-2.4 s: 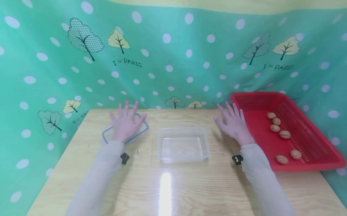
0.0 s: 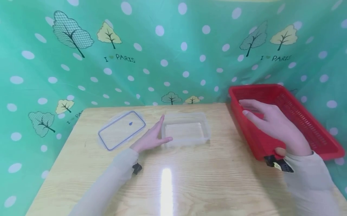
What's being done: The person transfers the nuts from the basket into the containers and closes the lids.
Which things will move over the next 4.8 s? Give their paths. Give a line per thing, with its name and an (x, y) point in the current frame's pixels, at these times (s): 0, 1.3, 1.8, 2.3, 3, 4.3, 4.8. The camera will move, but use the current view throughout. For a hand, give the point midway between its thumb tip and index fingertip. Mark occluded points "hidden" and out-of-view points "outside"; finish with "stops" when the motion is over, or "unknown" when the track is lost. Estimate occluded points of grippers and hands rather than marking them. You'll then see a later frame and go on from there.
walnut: (280, 151) (280, 151) (280, 151) (273, 150) (266, 148) (264, 130) (256, 127)
right hand: (240, 111) (273, 129) unknown

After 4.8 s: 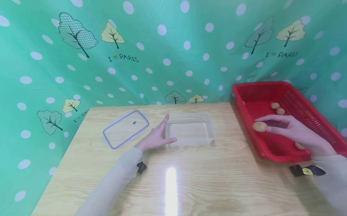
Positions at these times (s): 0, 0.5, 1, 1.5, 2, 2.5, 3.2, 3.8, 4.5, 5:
walnut: (260, 127) (245, 125) (229, 123) (216, 119) (201, 121) (185, 124) (174, 133) (175, 139) (177, 141) (177, 141)
right hand: (262, 125) (247, 125) (230, 122) (216, 118) (200, 119) (183, 124) (172, 132) (171, 139) (174, 134) (178, 130)

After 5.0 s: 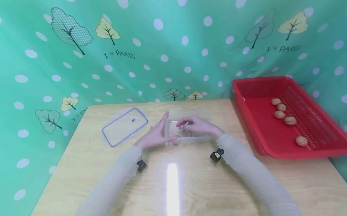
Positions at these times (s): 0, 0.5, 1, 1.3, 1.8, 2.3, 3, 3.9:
right hand: (177, 127) (184, 120) (192, 117) (197, 112) (211, 106) (228, 109) (251, 112) (273, 125)

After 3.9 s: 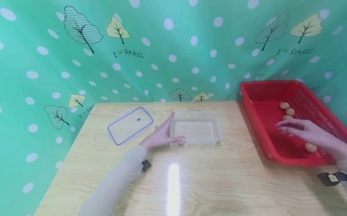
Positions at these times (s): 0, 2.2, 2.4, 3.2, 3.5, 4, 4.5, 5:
walnut: (311, 147) (300, 144) (298, 142) (292, 136) (285, 131) (278, 127) (268, 125) (246, 123)
right hand: (281, 129) (298, 147) unknown

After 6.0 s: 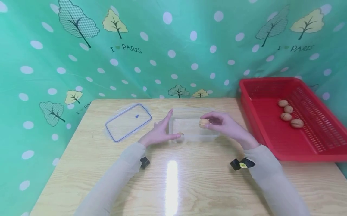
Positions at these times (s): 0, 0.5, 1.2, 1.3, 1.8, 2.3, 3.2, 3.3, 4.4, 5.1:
walnut: (204, 123) (193, 125) (189, 131) (189, 131) (188, 134) stops
right hand: (202, 123) (191, 125) (186, 131) (186, 132) (187, 134) (186, 133) (189, 121) (190, 121) (214, 109) (256, 93)

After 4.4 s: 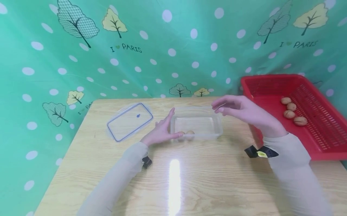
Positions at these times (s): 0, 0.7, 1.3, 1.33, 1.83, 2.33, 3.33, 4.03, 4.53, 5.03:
walnut: (300, 121) (300, 121) (300, 121) (300, 121) (300, 121) (300, 121) (300, 121) (288, 119) (276, 114) (270, 108)
walnut: (289, 114) (289, 114) (289, 114) (289, 114) (289, 114) (289, 114) (289, 114) (286, 112) (275, 107) (268, 101)
right hand: (216, 108) (258, 91) (281, 89) (281, 90) (293, 95) (305, 98) (294, 116) (291, 116) (278, 111) (273, 107)

